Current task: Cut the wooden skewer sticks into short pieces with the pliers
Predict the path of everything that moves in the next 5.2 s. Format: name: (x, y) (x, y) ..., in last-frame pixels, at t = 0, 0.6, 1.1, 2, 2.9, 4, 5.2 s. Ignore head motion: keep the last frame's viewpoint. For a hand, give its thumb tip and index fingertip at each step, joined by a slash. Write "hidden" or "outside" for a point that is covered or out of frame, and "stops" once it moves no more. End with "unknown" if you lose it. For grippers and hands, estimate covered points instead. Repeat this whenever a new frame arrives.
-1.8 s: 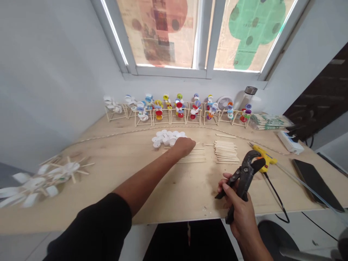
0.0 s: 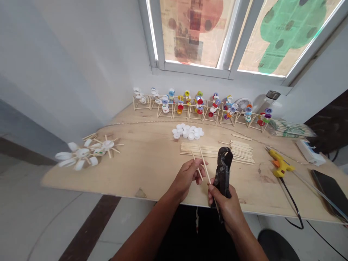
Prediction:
black cutting pliers: (222, 178) (217, 182) (218, 185) (251, 190) (224, 194) (236, 182) (233, 186)
short wooden stick: (198, 167) (197, 168) (196, 169) (179, 163) (179, 167) (195, 177) (183, 171)
wooden skewer stick: (209, 181) (205, 189) (205, 190) (196, 168) (191, 167) (199, 176) (197, 170)
left hand: (200, 159)/(207, 164) (199, 161)/(207, 169) (201, 165)/(206, 175) (179, 158)/(187, 160) (180, 164)/(188, 164) (193, 172)/(202, 173) (185, 167)/(193, 168)
right hand: (209, 184)/(209, 184) (204, 194)/(206, 194) (206, 196)/(207, 196) (228, 194)/(229, 186) (209, 206)/(208, 199) (219, 187)/(220, 174) (217, 191)/(217, 179)

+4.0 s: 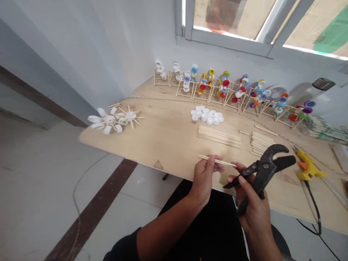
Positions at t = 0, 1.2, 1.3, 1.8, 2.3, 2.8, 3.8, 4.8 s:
black cutting pliers: (261, 175) (257, 179) (250, 179) (227, 179) (226, 177) (227, 174) stops
short wooden stick: (215, 161) (203, 153) (200, 150) (192, 147) (207, 157) (208, 156) (208, 154) (209, 153)
wooden skewer stick: (219, 161) (219, 155) (216, 151) (213, 144) (225, 156) stops
left hand: (215, 156)/(222, 159) (207, 150)/(213, 152) (203, 147)/(210, 148) (193, 143)/(202, 143) (208, 152)/(216, 154) (210, 151)/(217, 153) (212, 150)/(219, 153) (213, 149)/(220, 151)
right hand: (241, 176)/(240, 164) (237, 180)/(237, 168) (233, 183)/(231, 173) (216, 193)/(214, 184) (217, 191)/(216, 177) (218, 184)/(215, 174) (218, 181)/(215, 176) (218, 180)/(215, 178)

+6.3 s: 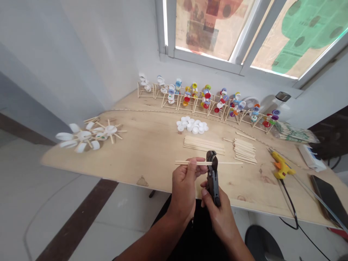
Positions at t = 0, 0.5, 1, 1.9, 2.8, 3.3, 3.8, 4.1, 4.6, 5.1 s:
black cutting pliers: (213, 179) (213, 178) (212, 177) (210, 177) (209, 178) (209, 177) (208, 177) (207, 177) (207, 181) (204, 185)
short wooden stick: (193, 164) (193, 163) (192, 164) (192, 176) (208, 169) (207, 168) (205, 166) (204, 169) (202, 172) (196, 170)
wooden skewer stick: (207, 162) (206, 162) (206, 163) (216, 163) (210, 161) (209, 160) (208, 161) (207, 161) (207, 165) (205, 169)
left hand: (197, 160)/(204, 161) (196, 160)/(203, 161) (196, 160)/(203, 161) (197, 170)/(205, 163) (201, 167)/(202, 164) (200, 165)/(201, 162) (199, 165)/(200, 162) (199, 164)/(200, 159) (198, 169)/(201, 163) (200, 175)/(196, 181)
right hand: (204, 189)/(201, 187) (202, 190)/(202, 193) (202, 188)/(202, 192) (204, 186)/(204, 193) (204, 187)/(204, 194) (203, 185)/(204, 192) (203, 190)/(202, 192) (202, 192)/(202, 192) (204, 195)/(203, 193) (203, 199)/(203, 198)

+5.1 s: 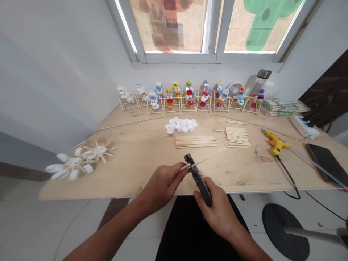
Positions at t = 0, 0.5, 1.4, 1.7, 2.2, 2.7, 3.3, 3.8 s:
black cutting pliers: (198, 180) (197, 180) (195, 178) (195, 176) (196, 175) (195, 170) (207, 173) (205, 170)
short wooden stick: (184, 168) (181, 168) (180, 168) (179, 165) (181, 164) (180, 161) (193, 164) (191, 164)
wooden skewer stick: (194, 165) (192, 165) (190, 164) (190, 161) (191, 160) (189, 157) (198, 162) (194, 163)
left hand: (188, 172)/(187, 178) (187, 172)/(184, 181) (184, 170)/(184, 178) (185, 169)/(184, 176) (186, 167)/(184, 175) (186, 162)/(185, 169) (195, 166)/(195, 174) (192, 165)/(194, 170)
right hand: (198, 193)/(199, 192) (198, 192)/(200, 194) (198, 190)/(200, 190) (198, 187)/(201, 190) (198, 186)/(202, 189) (198, 182)/(202, 185) (210, 185)/(211, 190) (207, 182)/(211, 187)

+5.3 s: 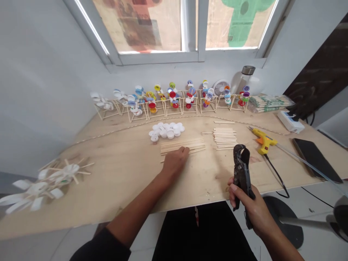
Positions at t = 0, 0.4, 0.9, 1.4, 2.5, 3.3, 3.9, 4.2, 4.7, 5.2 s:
black cutting pliers: (242, 178) (241, 179) (233, 181) (227, 180) (195, 167) (200, 156) (193, 166) (196, 163) (205, 154) (245, 135)
short wooden stick: hidden hidden (163, 154) (155, 168) (173, 201) (176, 193) (178, 190) (177, 192) (179, 194) (170, 199)
wooden skewer stick: hidden hidden hidden hidden (180, 198) (183, 192) (184, 187) (184, 188) (187, 187) (214, 150)
wooden skewer stick: (188, 152) (179, 155) (165, 149) (154, 159) (182, 178) (187, 172) (184, 176) (185, 173) (191, 169) (174, 196)
left hand: (186, 156)/(186, 157) (182, 162)/(181, 163) (165, 158)/(168, 151) (158, 173)/(159, 168) (183, 193)/(187, 202) (187, 190)/(189, 197) (185, 190)/(190, 195) (184, 191)/(187, 200) (188, 192)/(193, 196) (178, 199)/(180, 206)
right hand: (232, 184)/(228, 186) (230, 185)/(227, 185) (223, 187)/(221, 187) (217, 187)/(214, 187) (186, 184)/(186, 174) (187, 175)/(190, 170) (184, 181)/(185, 172) (184, 181)/(187, 172) (189, 173)/(192, 162) (223, 139)/(229, 135)

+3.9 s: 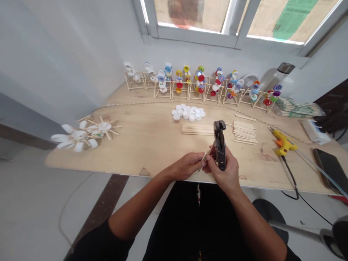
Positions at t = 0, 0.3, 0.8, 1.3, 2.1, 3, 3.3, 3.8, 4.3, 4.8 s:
black cutting pliers: (220, 146) (222, 144) (232, 138) (277, 129) (278, 138) (229, 145) (235, 145) (238, 145) (239, 147) (238, 149)
short wooden stick: (202, 162) (202, 163) (203, 166) (193, 169) (185, 169) (200, 178) (203, 172) (207, 167) (200, 152) (201, 154)
wooden skewer stick: (204, 163) (204, 164) (207, 163) (238, 138) (242, 138) hidden hidden hidden hidden hidden
wooden skewer stick: (209, 152) (211, 150) (216, 148) (197, 167) (189, 165) (210, 163) (214, 159) (220, 154) (202, 138) (206, 142)
left hand: (210, 163)/(212, 170) (210, 164)/(209, 173) (213, 165)/(214, 171) (201, 170)/(200, 177) (195, 164)/(196, 170) (212, 170)/(214, 182) (215, 167)/(214, 176) (211, 167)/(211, 172) (202, 156)/(202, 156) (202, 157)/(203, 158)
right hand: (209, 156)/(210, 149) (209, 156)/(211, 150) (214, 151)/(217, 144) (252, 129)/(258, 126) (257, 134)/(262, 134) (212, 161)/(213, 153) (216, 157)/(218, 151) (217, 156)/(220, 151) (219, 158)/(222, 151) (219, 160)/(222, 152)

